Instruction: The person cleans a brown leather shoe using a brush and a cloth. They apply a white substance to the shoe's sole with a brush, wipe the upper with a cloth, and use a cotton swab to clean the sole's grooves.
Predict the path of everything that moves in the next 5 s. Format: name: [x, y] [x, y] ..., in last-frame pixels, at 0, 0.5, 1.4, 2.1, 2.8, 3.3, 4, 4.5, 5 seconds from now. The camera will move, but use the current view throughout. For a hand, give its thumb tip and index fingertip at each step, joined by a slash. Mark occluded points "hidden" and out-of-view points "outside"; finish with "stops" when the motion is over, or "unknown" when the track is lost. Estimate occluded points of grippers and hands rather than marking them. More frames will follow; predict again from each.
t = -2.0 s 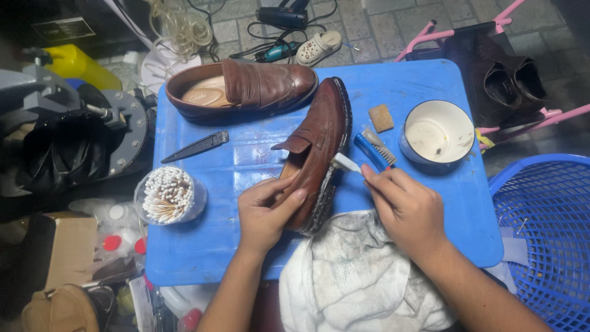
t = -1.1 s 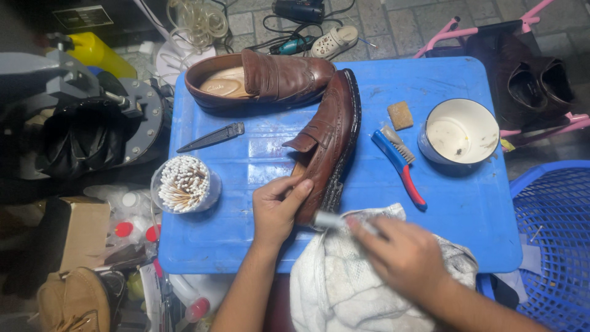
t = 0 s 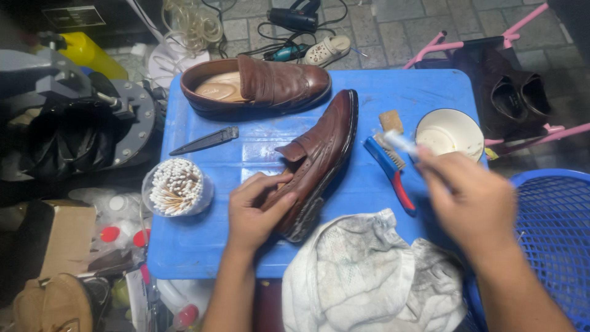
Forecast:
brown leather loafer: [318, 164] [311, 163] [318, 174] [317, 168] [331, 156] [335, 142] [375, 129] [351, 144] [307, 178]
white toothbrush: [422, 155] [463, 150] [395, 164] [377, 176] [372, 191] [382, 203] [422, 221] [393, 217] [462, 146]
left hand: [292, 196]/[289, 176] [299, 183]/[288, 157] [308, 205]/[305, 177] [307, 194]/[303, 167] [320, 174]/[315, 149] [334, 179]/[329, 177] [400, 136]/[374, 157] [356, 175]/[341, 182] [275, 222]/[267, 221]
right hand: [426, 170]/[420, 149] [459, 155]/[458, 146] [393, 172]/[390, 158] [373, 190]/[370, 176] [370, 205]/[366, 189] [382, 213]/[380, 196] [421, 224]/[425, 213] [393, 230]/[388, 212] [461, 150]/[463, 137]

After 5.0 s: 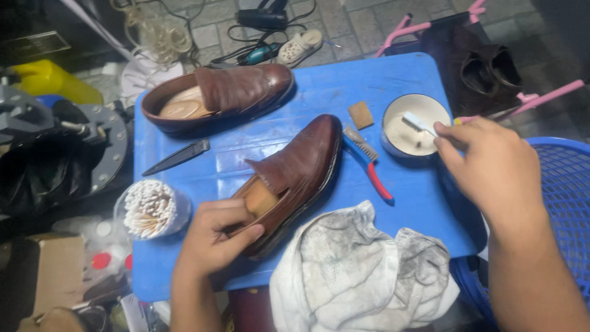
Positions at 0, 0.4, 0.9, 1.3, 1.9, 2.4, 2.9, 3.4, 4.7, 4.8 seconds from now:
brown leather loafer: [288, 183] [286, 179] [287, 198] [284, 197] [280, 193] [287, 176] [301, 161] [294, 162] [303, 191] [302, 183]
white toothbrush: [440, 136] [448, 124] [392, 153] [377, 172] [366, 178] [330, 202] [312, 250] [321, 240] [393, 144] [392, 144]
left hand: [258, 229]/[250, 229] [252, 216]/[264, 188] [264, 216]/[262, 204] [264, 212]/[261, 200] [260, 208]/[259, 196] [269, 189]/[270, 182] [290, 177]/[288, 169] [285, 177]/[280, 168] [274, 218]/[268, 203] [279, 203]/[273, 192]
right hand: [438, 141]/[440, 127] [444, 131]/[446, 121] [391, 158]/[387, 146] [377, 178]/[372, 163] [364, 186]/[359, 168] [333, 215]/[326, 197] [322, 264]/[307, 240] [330, 258]/[320, 234] [392, 154]/[392, 128] [393, 158]/[393, 132]

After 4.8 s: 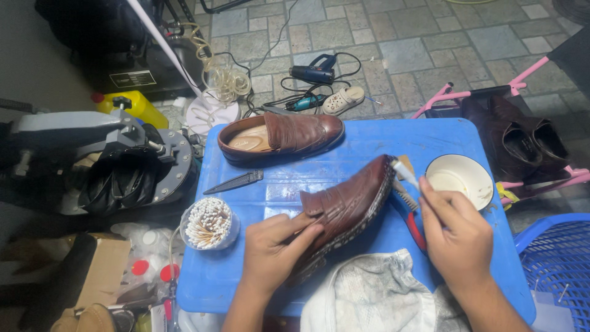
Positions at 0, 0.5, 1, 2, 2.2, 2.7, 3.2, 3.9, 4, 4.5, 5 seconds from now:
brown leather loafer: [337, 214] [331, 194] [315, 189] [311, 191] [302, 215] [292, 215] [289, 220] [296, 246] [299, 244] [304, 228] [299, 229]
white toothbrush: [422, 189] [357, 251] [371, 258] [440, 236] [442, 238] [451, 244] stops
stained white cloth: [378, 300] [378, 300] [378, 300] [378, 300] [378, 300] [378, 300] [375, 295] [367, 292] [365, 292] [357, 304] [359, 286]
left hand: [315, 229]/[311, 219] [322, 201]/[317, 195] [300, 187]/[305, 185] [298, 212]/[298, 202] [292, 237]/[288, 220] [293, 252]/[292, 240] [308, 234]/[280, 228] [294, 237]/[295, 243] [296, 234]/[296, 243] [292, 211]/[291, 220] [294, 213]/[294, 221]
right hand: [422, 202]/[423, 179] [363, 268]/[353, 245] [390, 277]/[373, 255] [443, 242]/[452, 234] [444, 244]/[450, 236] [367, 268]/[372, 233] [393, 244]/[392, 227] [353, 214]/[348, 198] [355, 217]/[351, 202] [325, 269]/[321, 246] [352, 209]/[348, 185]

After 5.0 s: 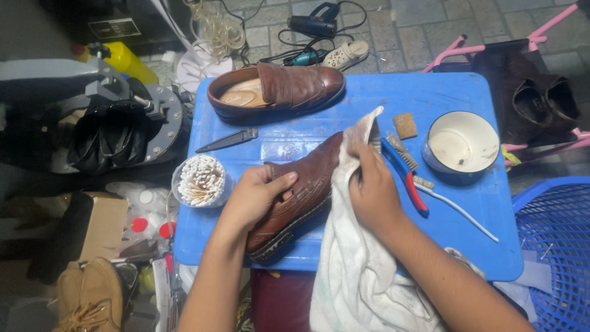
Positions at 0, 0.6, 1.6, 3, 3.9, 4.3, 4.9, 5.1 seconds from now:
brown leather loafer: [300, 194] [303, 180] [308, 173] [311, 177] [333, 171] [332, 169] [319, 169] [310, 164]
stained white cloth: [361, 249] [344, 257] [343, 282] [350, 278] [355, 267] [357, 267] [360, 272] [364, 259]
left hand: [293, 177]/[294, 185] [294, 158]/[300, 164] [299, 154]/[303, 161] [301, 188]/[306, 195] [333, 197]/[339, 197] [341, 210]/[345, 210] [310, 200]/[314, 197] [300, 190]/[306, 188]
right hand: [355, 171]/[351, 146] [322, 202]/[325, 188] [306, 281]/[287, 271] [325, 283]/[309, 271] [348, 246]/[356, 211] [358, 247]/[350, 224] [368, 229]/[362, 232] [370, 235]/[369, 220]

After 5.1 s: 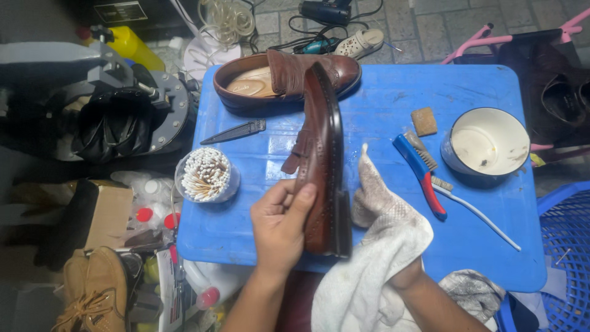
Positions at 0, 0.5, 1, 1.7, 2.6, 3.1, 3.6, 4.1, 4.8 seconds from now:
brown leather loafer: [320, 161] [330, 166] [331, 163] [316, 148] [312, 150] [317, 146] [329, 151] [318, 141] [333, 155]
stained white cloth: [373, 263] [356, 275] [354, 268] [354, 269] [353, 272] [353, 272] [355, 273] [352, 268] [367, 277]
left hand: [308, 190]/[314, 187] [335, 225]/[323, 210] [250, 182]/[291, 166] [268, 193]/[279, 180] [294, 198]/[295, 187] [310, 188]/[305, 176] [323, 192]/[315, 179] [284, 190]/[287, 184] [304, 199]/[296, 187]
right hand: [381, 236]/[380, 220] [356, 225]/[353, 211] [374, 219]/[343, 186] [359, 216]/[349, 203] [343, 219]/[342, 186] [343, 229]/[336, 196] [351, 210]/[347, 194] [360, 212]/[359, 203] [383, 227]/[373, 213]

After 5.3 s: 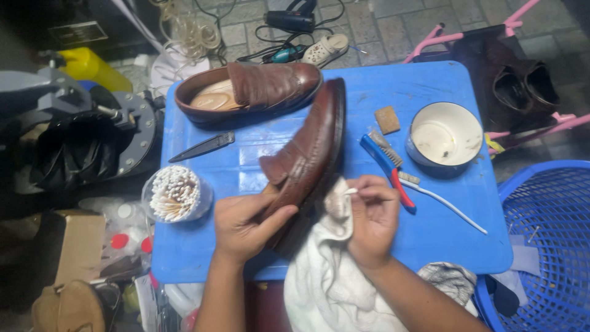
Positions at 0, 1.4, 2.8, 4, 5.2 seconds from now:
brown leather loafer: [306, 166] [333, 160] [323, 158] [313, 177] [400, 71]
left hand: [291, 208]/[280, 196] [255, 176]/[279, 175] [303, 227]/[258, 183] [245, 222]/[274, 210] [367, 85]/[355, 48]
right hand: [352, 197]/[364, 192] [358, 195]/[340, 173] [337, 187]/[327, 160] [335, 210]/[322, 157] [311, 191]/[310, 186]

